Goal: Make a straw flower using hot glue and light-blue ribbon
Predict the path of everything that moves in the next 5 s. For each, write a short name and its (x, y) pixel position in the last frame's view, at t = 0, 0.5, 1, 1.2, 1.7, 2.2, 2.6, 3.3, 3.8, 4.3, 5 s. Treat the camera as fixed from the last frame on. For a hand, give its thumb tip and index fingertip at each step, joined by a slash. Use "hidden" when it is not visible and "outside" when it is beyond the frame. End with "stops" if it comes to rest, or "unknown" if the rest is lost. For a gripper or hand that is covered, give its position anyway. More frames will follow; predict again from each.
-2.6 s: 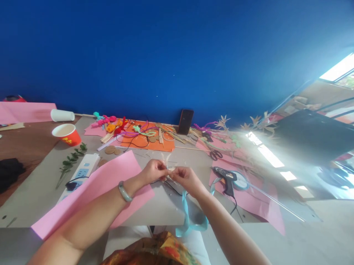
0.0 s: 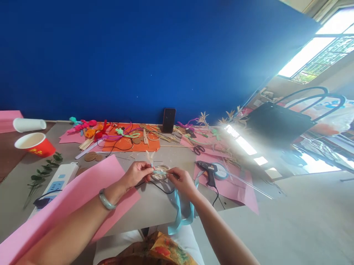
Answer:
light-blue ribbon: (179, 211) (175, 208) (171, 204) (171, 203) (169, 200) (169, 219) stops
black hot glue gun: (209, 170) (210, 170) (217, 171) (221, 172) (184, 189) (171, 185) (172, 185) (171, 185) (172, 186) stops
right hand: (168, 174)/(167, 175) (207, 172)/(216, 173) unknown

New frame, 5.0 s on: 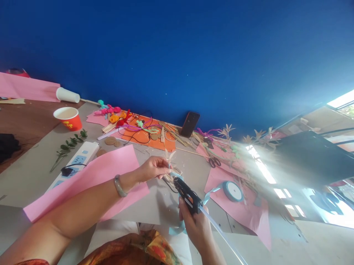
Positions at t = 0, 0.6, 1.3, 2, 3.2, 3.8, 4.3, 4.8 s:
light-blue ribbon: (180, 226) (178, 225) (179, 225) (181, 226) (181, 212) (172, 220) (171, 218) (171, 215)
black hot glue gun: (188, 195) (187, 194) (186, 193) (186, 193) (219, 188) stops
right hand: (181, 198)/(182, 212) (179, 197)/(181, 209) (179, 197)/(181, 210) (180, 196)/(182, 211) (185, 189)/(186, 188) (172, 185)/(173, 188) (172, 177)/(173, 178) (173, 175)/(172, 178)

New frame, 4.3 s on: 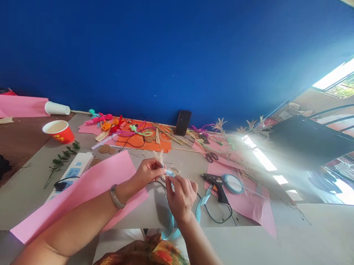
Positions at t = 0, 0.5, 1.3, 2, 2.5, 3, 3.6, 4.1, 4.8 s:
light-blue ribbon: (171, 220) (171, 217) (162, 214) (165, 214) (169, 216) (175, 216) stops
left hand: (168, 169)/(163, 169) (168, 169)/(166, 169) (168, 170)/(165, 170) (170, 172)/(163, 172) (171, 175)/(163, 173) (169, 174)/(162, 173) (171, 174)/(162, 173) (169, 170)/(162, 174) (170, 175)/(169, 175)
right hand: (169, 178)/(169, 179) (170, 175)/(169, 179) (169, 175)/(168, 181) (167, 179)/(168, 185) (168, 181)/(165, 171) (167, 175)/(168, 181) (165, 179)/(166, 180) (167, 178)/(166, 181) (171, 175)/(172, 180)

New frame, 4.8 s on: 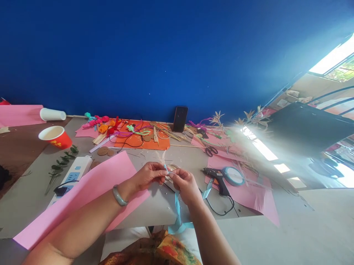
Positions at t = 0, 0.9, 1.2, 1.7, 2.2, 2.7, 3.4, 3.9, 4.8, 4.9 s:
light-blue ribbon: (178, 212) (179, 211) (185, 214) (186, 214) (190, 216) (190, 214) (188, 215) (185, 210) stops
right hand: (169, 172)/(171, 177) (171, 174)/(170, 177) (170, 176)/(170, 185) (172, 179)/(171, 183) (167, 182)/(170, 182) (168, 179)/(168, 181) (166, 175)/(165, 177) (167, 174)/(170, 178) (169, 176)/(168, 177) (169, 176)/(168, 178)

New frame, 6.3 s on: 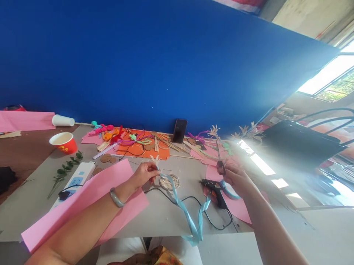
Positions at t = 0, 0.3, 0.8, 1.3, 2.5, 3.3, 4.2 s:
light-blue ribbon: (186, 213) (184, 212) (188, 222) (189, 224) (189, 227) (187, 229) (189, 231)
dark-handled scissors: (220, 162) (192, 195) (178, 200) (173, 195) stops
left hand: (162, 172)/(157, 171) (160, 169)/(156, 169) (162, 170)/(158, 171) (164, 172)/(159, 172) (165, 172)/(160, 173) (166, 177)/(162, 177) (166, 176)/(160, 176)
right hand: (218, 169)/(216, 170) (190, 201)/(192, 201) (174, 203)/(180, 208) (170, 199)/(176, 204) (168, 199)/(180, 203) (167, 202)/(178, 202) (165, 203)/(178, 202)

